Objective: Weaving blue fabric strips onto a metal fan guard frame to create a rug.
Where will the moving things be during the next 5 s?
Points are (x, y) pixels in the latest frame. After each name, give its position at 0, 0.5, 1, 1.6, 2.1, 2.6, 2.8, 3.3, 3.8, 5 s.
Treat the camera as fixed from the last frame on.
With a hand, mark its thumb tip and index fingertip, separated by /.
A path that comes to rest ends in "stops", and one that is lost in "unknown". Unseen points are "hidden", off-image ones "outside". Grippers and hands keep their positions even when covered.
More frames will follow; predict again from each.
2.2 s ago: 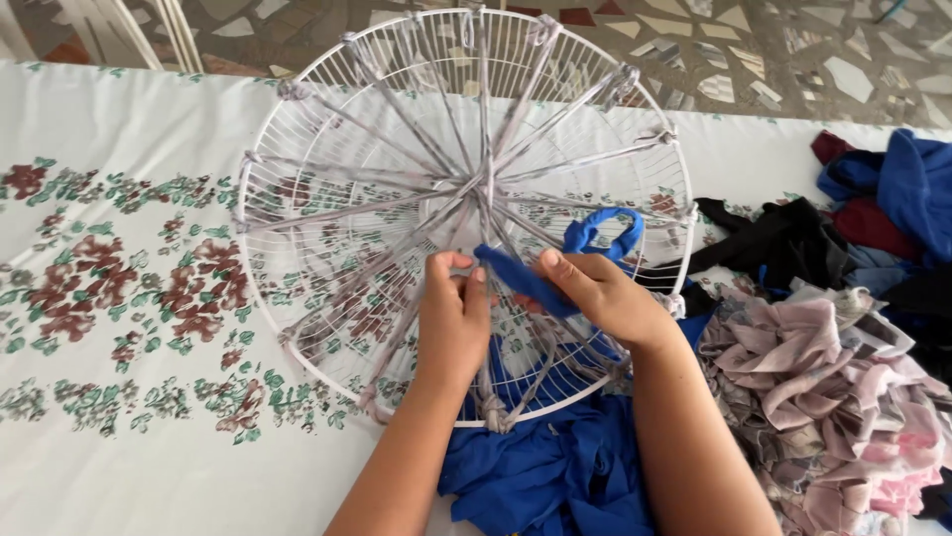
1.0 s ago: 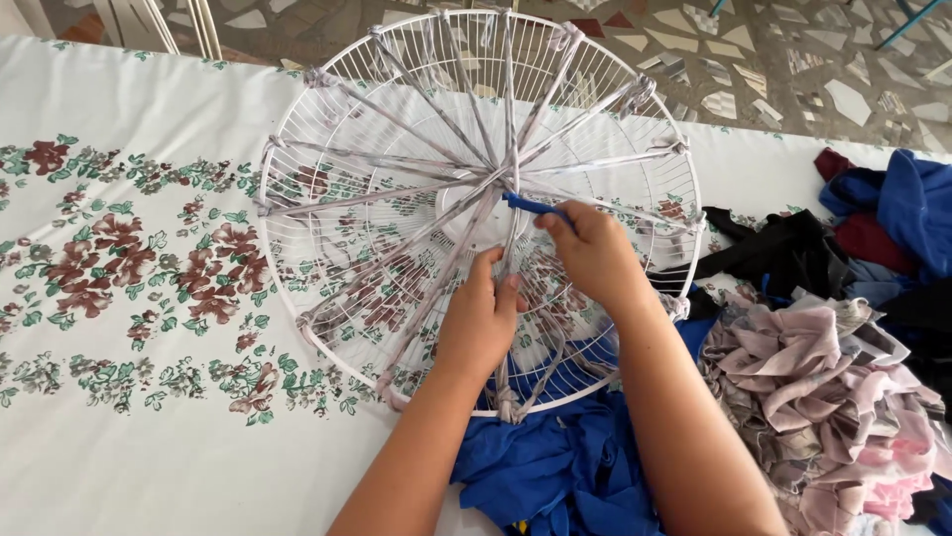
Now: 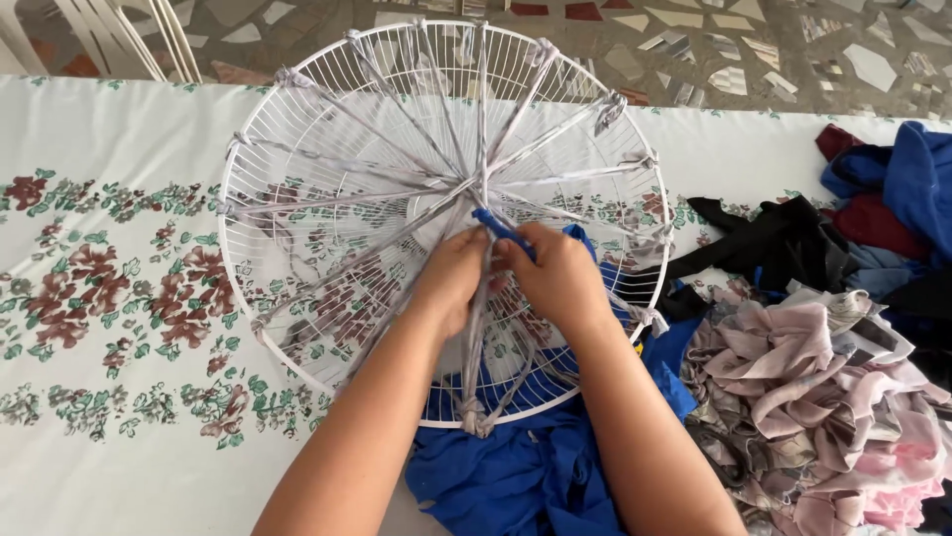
white wire fan guard with fabric spokes: (446, 220) (440, 224) (444, 224) (437, 228) (437, 231) (442, 231) (446, 232) (441, 235) (444, 236) (434, 256)
blue fabric strip: (518, 238) (510, 227) (484, 237) (471, 232) (472, 242) (510, 231) (480, 235) (469, 278) (471, 251) (504, 245)
left hand: (478, 236)/(502, 239) (463, 232)/(471, 228) (479, 237)/(470, 229) (448, 239)/(467, 255) (447, 238)/(472, 250) (443, 236)/(470, 250) (453, 237)/(476, 253) (450, 226)/(465, 234) (444, 230)/(454, 236) (481, 250)/(482, 241)
right hand: (504, 250)/(510, 245) (524, 231)/(522, 249) (482, 227)/(479, 215) (481, 222)/(486, 223) (479, 236)/(480, 237) (505, 199)/(491, 216) (493, 222)/(485, 242) (481, 306)/(482, 322) (487, 282)/(484, 288) (509, 227)/(501, 238)

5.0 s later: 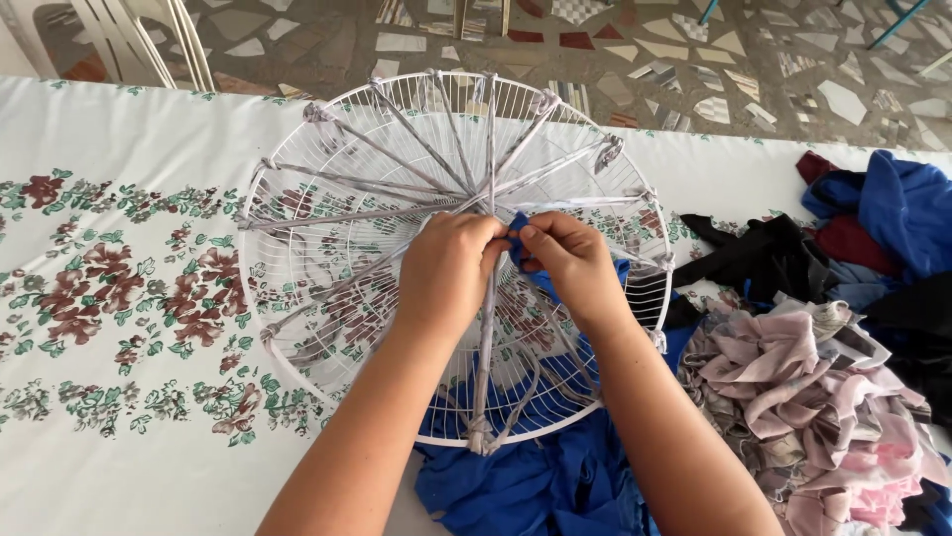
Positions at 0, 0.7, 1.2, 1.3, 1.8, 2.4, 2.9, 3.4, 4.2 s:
blue fabric strip: (522, 246) (527, 254) (493, 244) (501, 253) (527, 245) (476, 271) (451, 282) (702, 246) (509, 293)
left hand: (500, 250)/(501, 241) (516, 278)/(515, 240) (423, 213)/(425, 214) (445, 230)/(433, 220) (513, 254)/(517, 241) (370, 273)/(359, 216) (297, 171)/(308, 166) (492, 280)/(494, 277) (462, 259)/(467, 249)
right hand: (527, 229)/(519, 239) (547, 245)/(539, 253) (558, 251)/(556, 256) (557, 250)/(553, 256) (554, 242)/(546, 248) (585, 223)/(572, 226) (608, 222)/(593, 223) outside/(950, 84) (477, 249)/(474, 269)

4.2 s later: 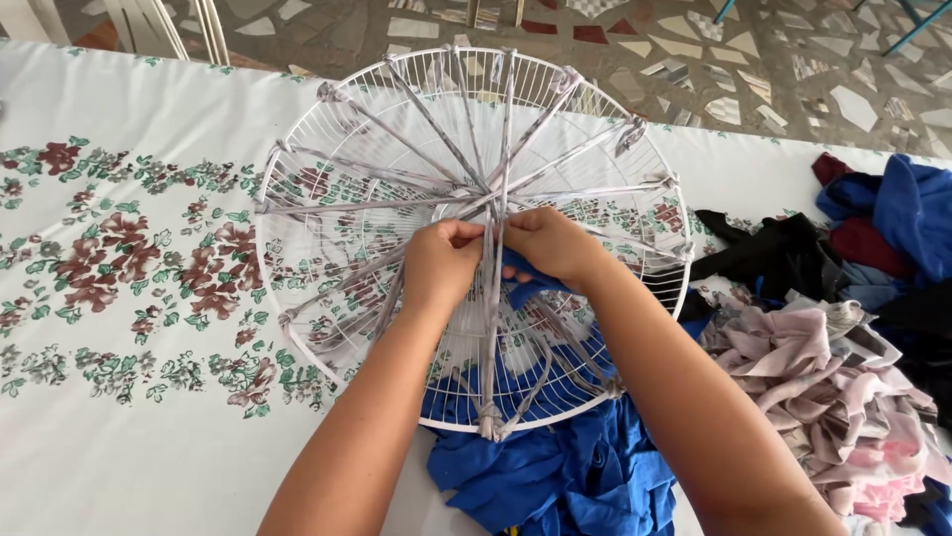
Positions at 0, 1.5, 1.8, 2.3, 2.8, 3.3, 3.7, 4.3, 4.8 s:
blue fabric strip: (528, 278) (603, 237) (522, 238) (513, 229) (524, 233) (516, 236) stops
left hand: (482, 243)/(487, 233) (480, 205)/(475, 173) (474, 215)/(474, 203) (494, 231)/(497, 223) (506, 225)/(509, 216) (499, 226)/(496, 230) (506, 231)/(504, 228) (500, 230)/(508, 232) (503, 229)/(493, 224)
right hand: (499, 233)/(495, 252) (480, 228)/(491, 188) (515, 208)/(523, 188) (515, 218)/(518, 184) (528, 208)/(542, 189) (518, 209)/(528, 199) (519, 211)/(530, 177) (529, 233)/(518, 230) (534, 220)/(525, 221)

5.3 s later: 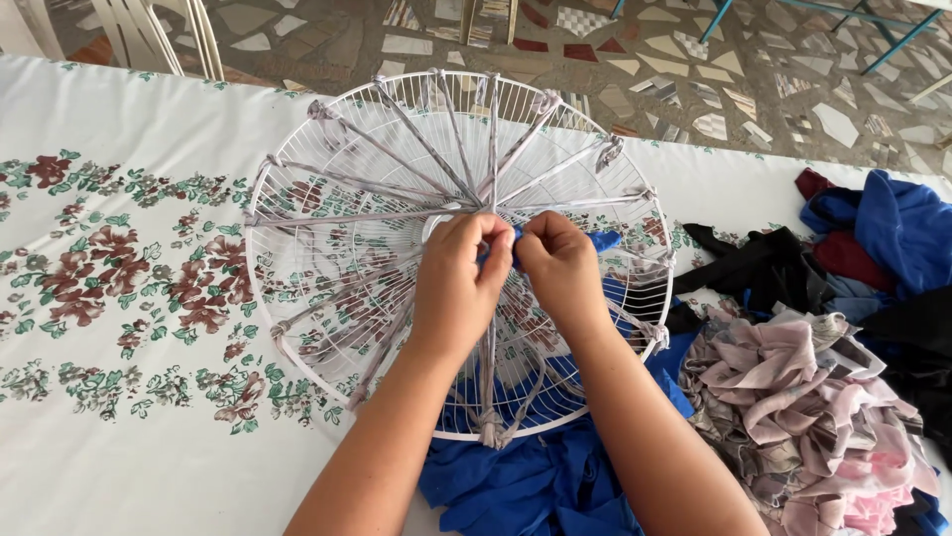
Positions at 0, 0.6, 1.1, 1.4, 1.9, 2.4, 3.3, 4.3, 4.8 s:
blue fabric strip: (515, 246) (495, 232) (490, 236) (498, 240) (498, 243) (499, 242) (508, 244) (447, 220) (485, 172)
left hand: (510, 235)/(508, 236) (501, 246)/(483, 230) (474, 231)/(479, 226) (492, 244)/(497, 234) (477, 240)/(483, 234) (489, 241)/(500, 247) (493, 241)/(497, 248) (357, 193)/(380, 195) (529, 251)/(489, 205)
right hand: (526, 243)/(514, 246) (515, 235)/(506, 238) (516, 226)/(500, 221) (504, 231)/(500, 245) (519, 242)/(516, 241) (517, 239)/(509, 248) (529, 244)/(518, 246) (520, 245)/(519, 251) (516, 225)/(518, 214)

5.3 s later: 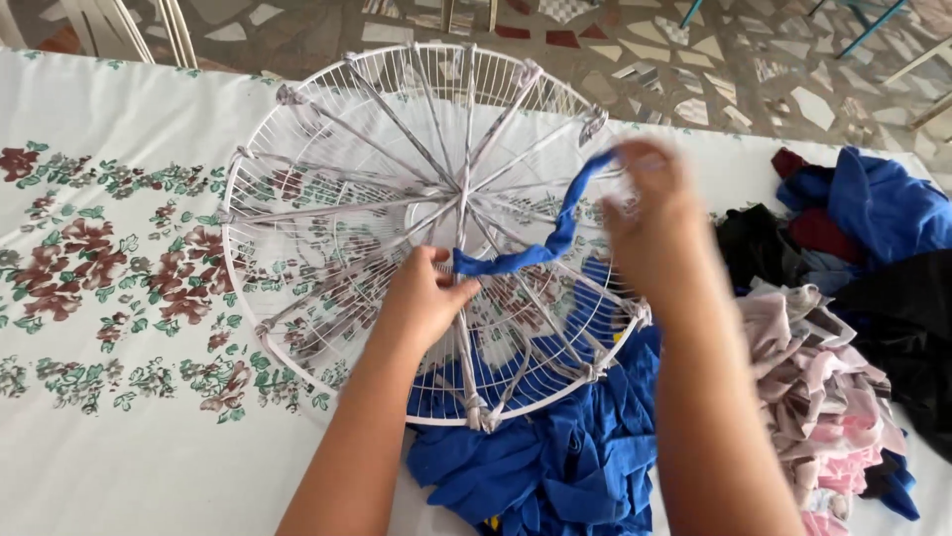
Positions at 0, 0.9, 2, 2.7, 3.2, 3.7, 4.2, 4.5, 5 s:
white wire fan guard with fabric spokes: (439, 231) (458, 241) (462, 238) (458, 236) stops
blue fabric strip: (556, 241) (598, 212) (541, 185) (594, 219) (590, 225) (599, 209) (594, 214) (591, 218) (587, 219)
left hand: (473, 287)/(443, 256) (504, 278)/(449, 230) (480, 216)/(469, 209) (487, 255)/(474, 249) (482, 225)/(490, 232) (489, 247)/(498, 251) (483, 225)/(483, 234) (478, 255)/(485, 257) (483, 262)/(481, 284)
right hand: (605, 205)/(616, 150) (498, 210)/(492, 199) (587, 164)/(604, 148) (493, 241)/(494, 226) (492, 240)/(497, 233) (504, 213)/(513, 213) (499, 236)/(508, 221) (495, 234)/(495, 225) (488, 231)/(468, 221)

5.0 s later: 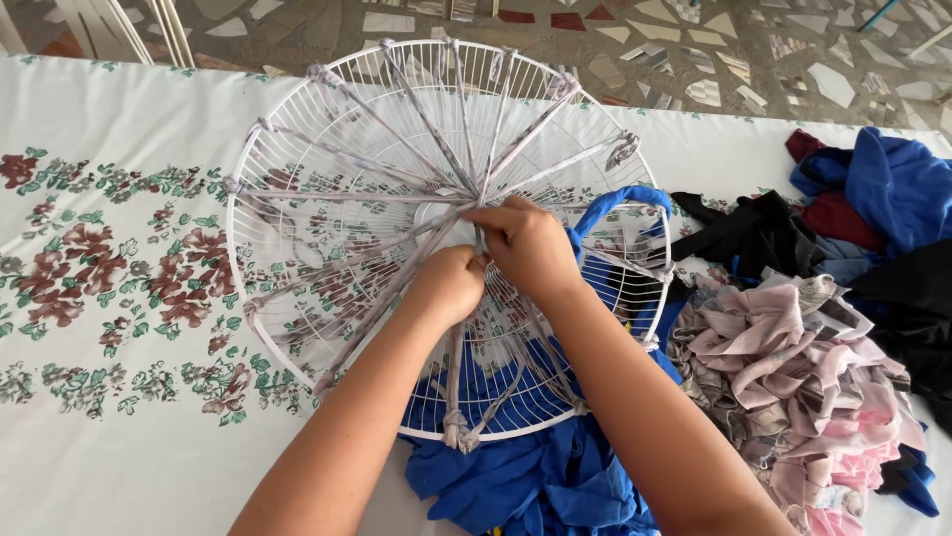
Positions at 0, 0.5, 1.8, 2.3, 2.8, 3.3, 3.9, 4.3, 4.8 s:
white wire fan guard with fabric spokes: (451, 235) (451, 236) (461, 236) (458, 295) (457, 314) (455, 344) (455, 337) (453, 330) (454, 338)
blue fabric strip: (591, 217) (600, 209) (581, 244) (570, 316) (618, 312) (624, 317) (617, 320) (622, 319) (550, 401)
bunch of blue fabric: (525, 462) (525, 462) (710, 374) (733, 414) stops
left hand: (484, 264)/(482, 286) (471, 216)/(484, 237) (502, 254)/(510, 211) (487, 320)/(484, 261) (500, 384)/(489, 308) (491, 328)/(478, 301) (487, 331)/(486, 312) (508, 357)/(496, 327) (480, 336)/(480, 329)
right hand: (488, 232)/(467, 221) (511, 213)/(519, 210) (655, 404)/(637, 378) (733, 384)/(711, 373) (509, 349)/(520, 297) (525, 331)/(525, 309) (510, 329)/(503, 302) (520, 329)/(517, 309) (549, 357)/(524, 359)

